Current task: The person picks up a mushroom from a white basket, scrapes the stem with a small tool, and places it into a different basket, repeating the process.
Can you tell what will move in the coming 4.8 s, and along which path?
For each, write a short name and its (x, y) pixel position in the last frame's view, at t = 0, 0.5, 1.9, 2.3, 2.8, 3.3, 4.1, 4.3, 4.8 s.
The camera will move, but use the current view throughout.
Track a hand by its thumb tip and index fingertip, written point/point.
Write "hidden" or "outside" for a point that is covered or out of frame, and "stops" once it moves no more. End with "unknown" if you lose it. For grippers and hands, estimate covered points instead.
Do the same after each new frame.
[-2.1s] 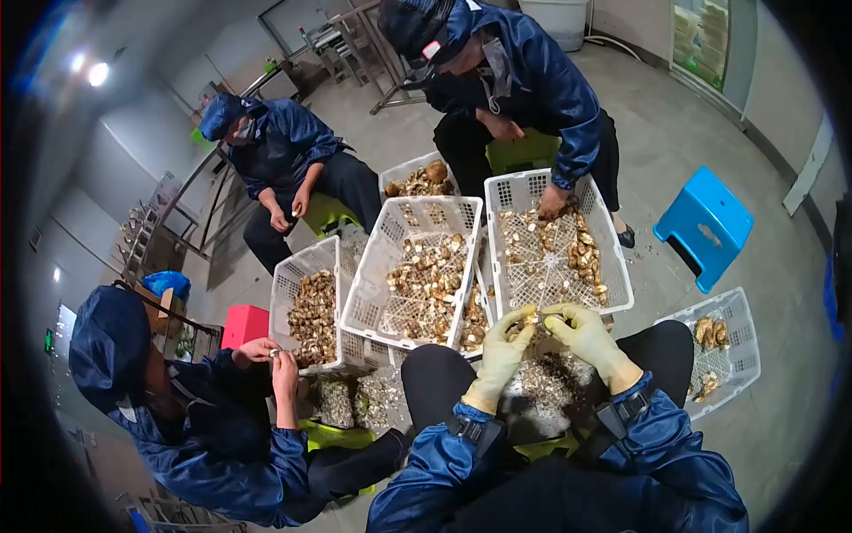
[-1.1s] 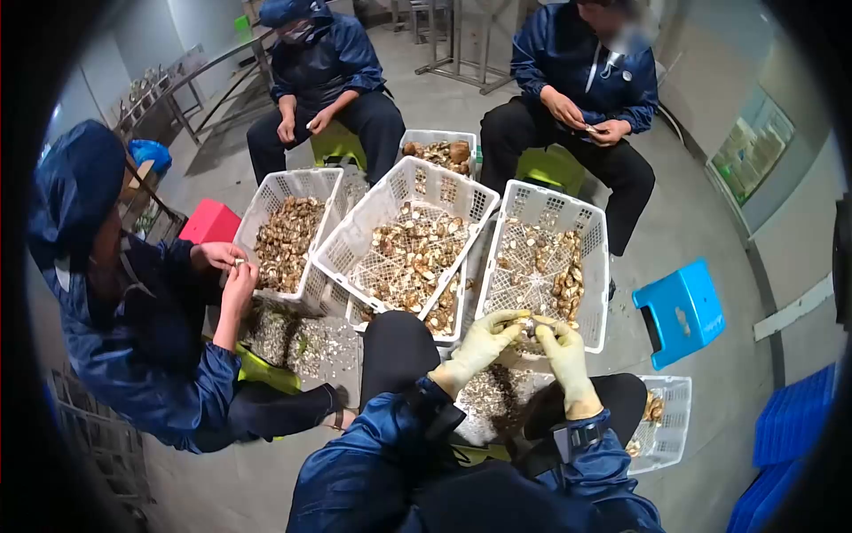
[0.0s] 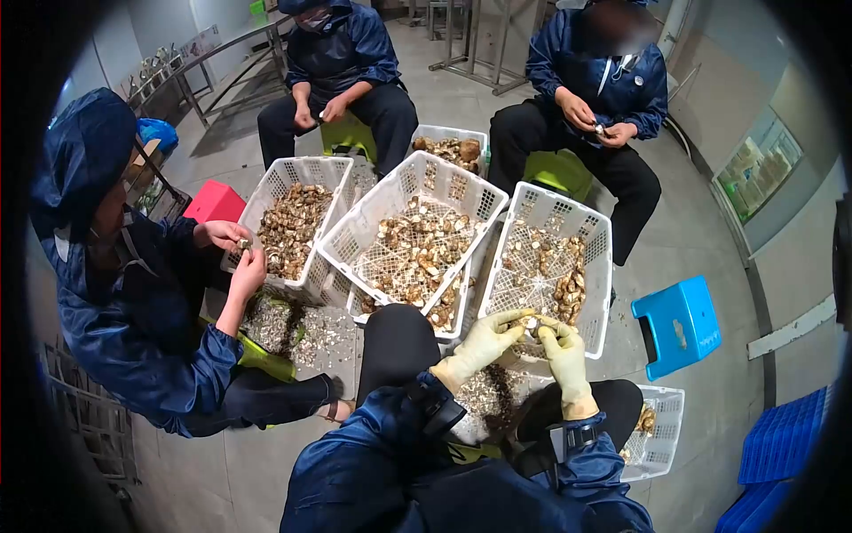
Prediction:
right hand: (539, 331)/(537, 319) (535, 333)/(534, 322) (536, 334)/(536, 322) (543, 331)/(540, 323) (536, 336)/(533, 326) (545, 333)/(540, 326) (540, 336)/(537, 333) stops

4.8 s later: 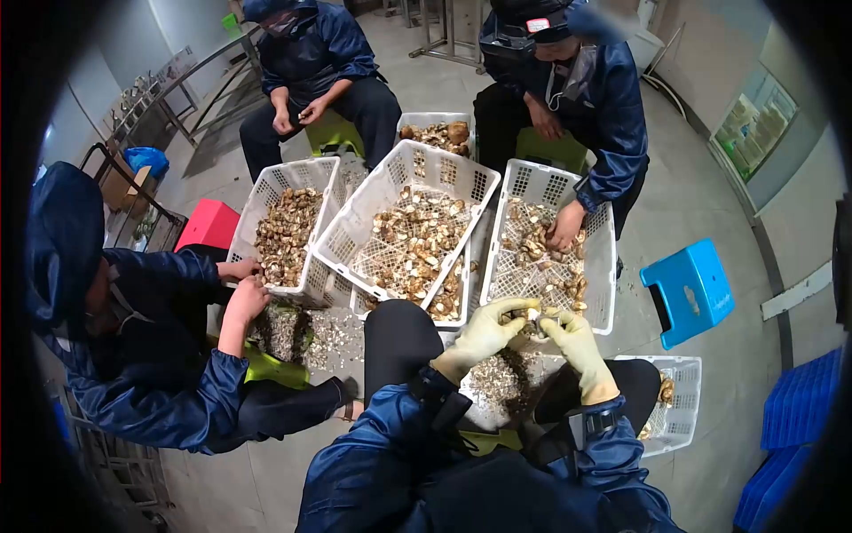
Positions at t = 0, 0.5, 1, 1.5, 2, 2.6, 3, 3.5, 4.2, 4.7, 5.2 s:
left hand: (525, 322)/(536, 306) (524, 318)/(533, 300) (523, 320)/(532, 302) (524, 312)/(531, 298) (523, 313)/(527, 302) (524, 309)/(532, 310) (525, 311)/(530, 304) (524, 310)/(531, 306) stops

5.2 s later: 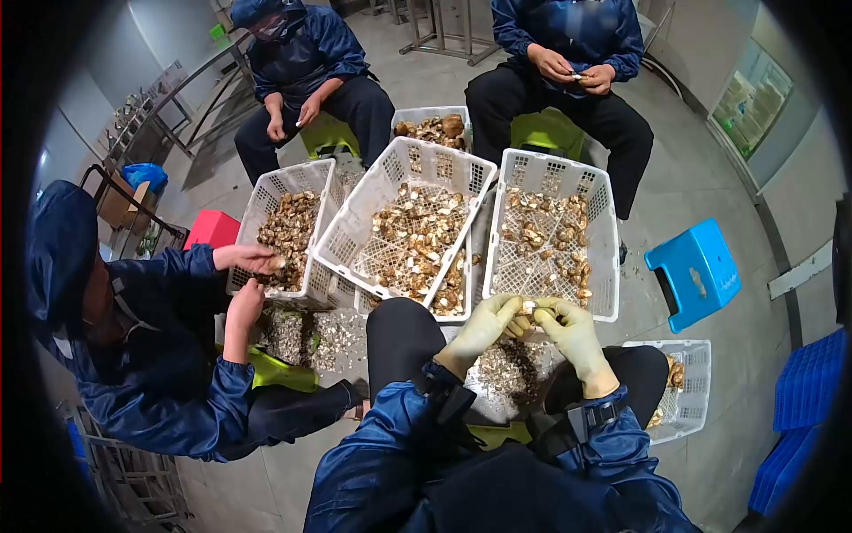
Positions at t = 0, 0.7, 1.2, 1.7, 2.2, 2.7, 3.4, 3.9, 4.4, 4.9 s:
small metal scraping knife: (538, 306) (547, 307) (546, 306) (549, 307) stops
left hand: (520, 299)/(528, 307) (525, 303)/(533, 299) (528, 306)/(530, 296) (531, 309)/(534, 298) (531, 311)/(534, 296) (530, 308)/(535, 291) (532, 312)/(538, 296) (531, 307)/(542, 299) (518, 299)/(535, 303) (521, 303)/(536, 312)

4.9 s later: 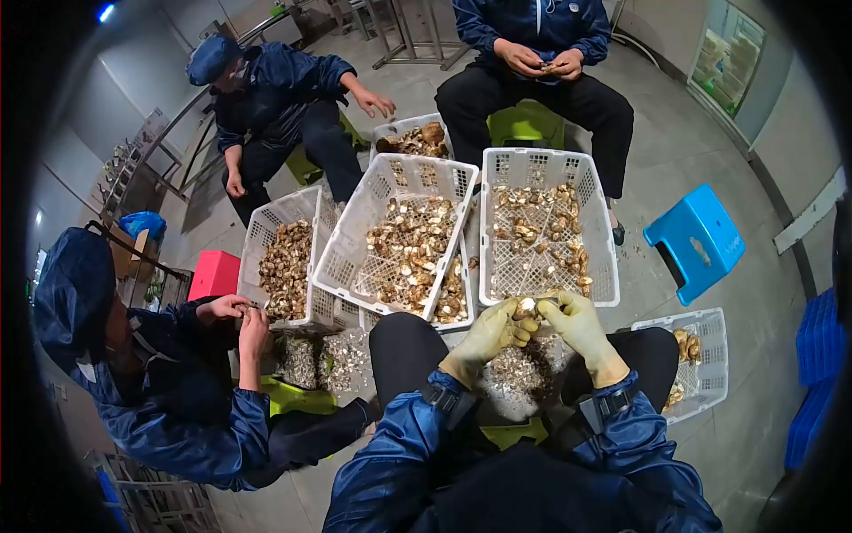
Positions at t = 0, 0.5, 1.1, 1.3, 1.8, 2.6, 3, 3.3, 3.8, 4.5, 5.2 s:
brown mushroom with white stem: (526, 309) (524, 308) (438, 270) hidden hidden hidden hidden hidden hidden hidden hidden
small metal scraping knife: (545, 300) (548, 297) (600, 232) (618, 220) (642, 209) (641, 208) (646, 205) (660, 202) (669, 207) (553, 279) (538, 315)
thick tan mushroom: hidden hidden hidden hidden hidden hidden hidden (594, 272) (597, 264) (524, 284) (519, 321)
left hand: (512, 301)/(529, 308) (509, 302)/(528, 310) (422, 273)/(436, 267) (510, 259)/(515, 253) (564, 287)/(557, 280) (550, 248)/(556, 237) (528, 231)/(530, 227) (586, 274)/(588, 265) (597, 272)/(601, 263) (520, 288)/(515, 263) (518, 324)/(520, 303)
right hand: (542, 305)/(536, 301) (544, 302)/(540, 300) (598, 232)/(590, 236) (616, 219)/(607, 221) (639, 207)/(633, 204) (648, 207)/(638, 206) (654, 204)/(642, 204) (668, 203)/(656, 202) (676, 209)/(665, 209) (557, 285)/(548, 275) (539, 319)/(527, 305)

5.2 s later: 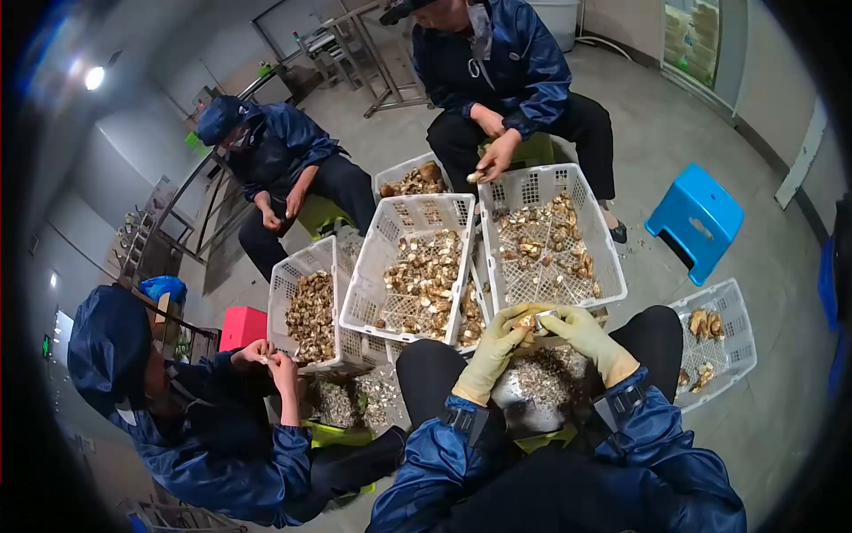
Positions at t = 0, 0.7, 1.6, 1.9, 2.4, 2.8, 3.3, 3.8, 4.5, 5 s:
small metal scraping knife: (542, 316) (543, 319) (538, 317) (541, 313) (539, 312) (542, 315) (549, 326) (549, 328) stops
thick tan mushroom: (526, 324) (531, 328) (529, 321) (529, 321) (528, 322) (531, 324) (536, 333) stops
left hand: (525, 326)/(526, 309) (537, 333)/(532, 304) (528, 326)/(526, 299) (523, 322)/(526, 301) (513, 321)/(525, 309) (530, 335)/(531, 309) (535, 343)/(539, 322) (537, 346)/(542, 324) stops
right hand: (543, 318)/(532, 308) (543, 323)/(535, 324) (539, 324)/(532, 306) (542, 318)/(532, 307) (542, 316)/(532, 311) (544, 321)/(533, 308) (550, 336)/(540, 322) (552, 337)/(541, 322) (550, 340)/(543, 329) (550, 346)/(545, 336)

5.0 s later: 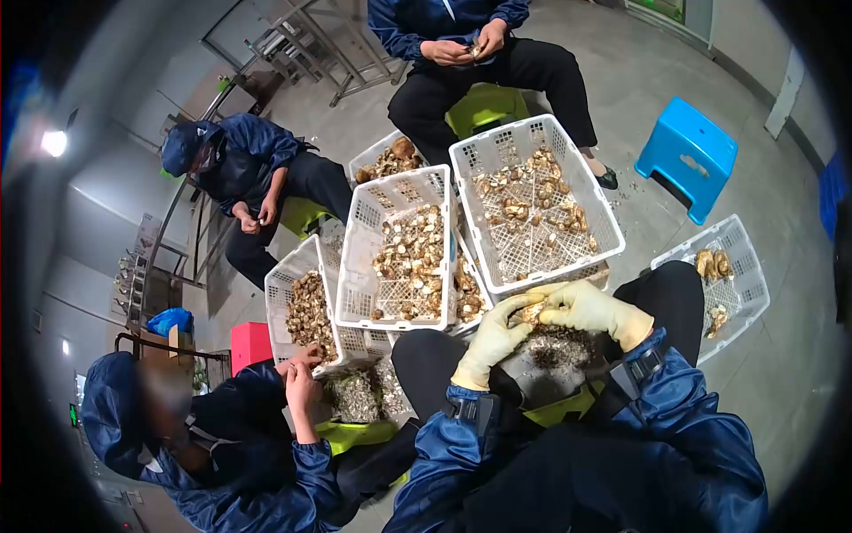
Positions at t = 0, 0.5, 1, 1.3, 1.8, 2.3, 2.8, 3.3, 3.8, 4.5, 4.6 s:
small metal scraping knife: (542, 306) (544, 299) (544, 295) (540, 297) (541, 288) (543, 283) (539, 288) (541, 279) (532, 287) stops
thick tan mushroom: (530, 314) (528, 311) (529, 310) (526, 309) (526, 305) (526, 300) (526, 301) (522, 296) stops
left hand: (533, 326)/(535, 298) (531, 326)/(532, 292) (531, 326)/(531, 289) (528, 324)/(526, 285) (524, 320)/(525, 279) (520, 314)/(521, 286) (516, 304)/(527, 285) (510, 300)/(520, 282) (519, 302)/(516, 279) (525, 309)/(521, 287) (527, 311)/(523, 289)
right hand: (546, 320)/(540, 309) (546, 307)/(537, 303) (546, 302)/(535, 292) (544, 306)/(533, 293) (545, 301)/(534, 288) (545, 287)/(536, 284) (538, 295)/(528, 286) (541, 285)/(535, 286) (532, 294)/(523, 286) (532, 307)/(525, 292) (531, 301)/(523, 290)

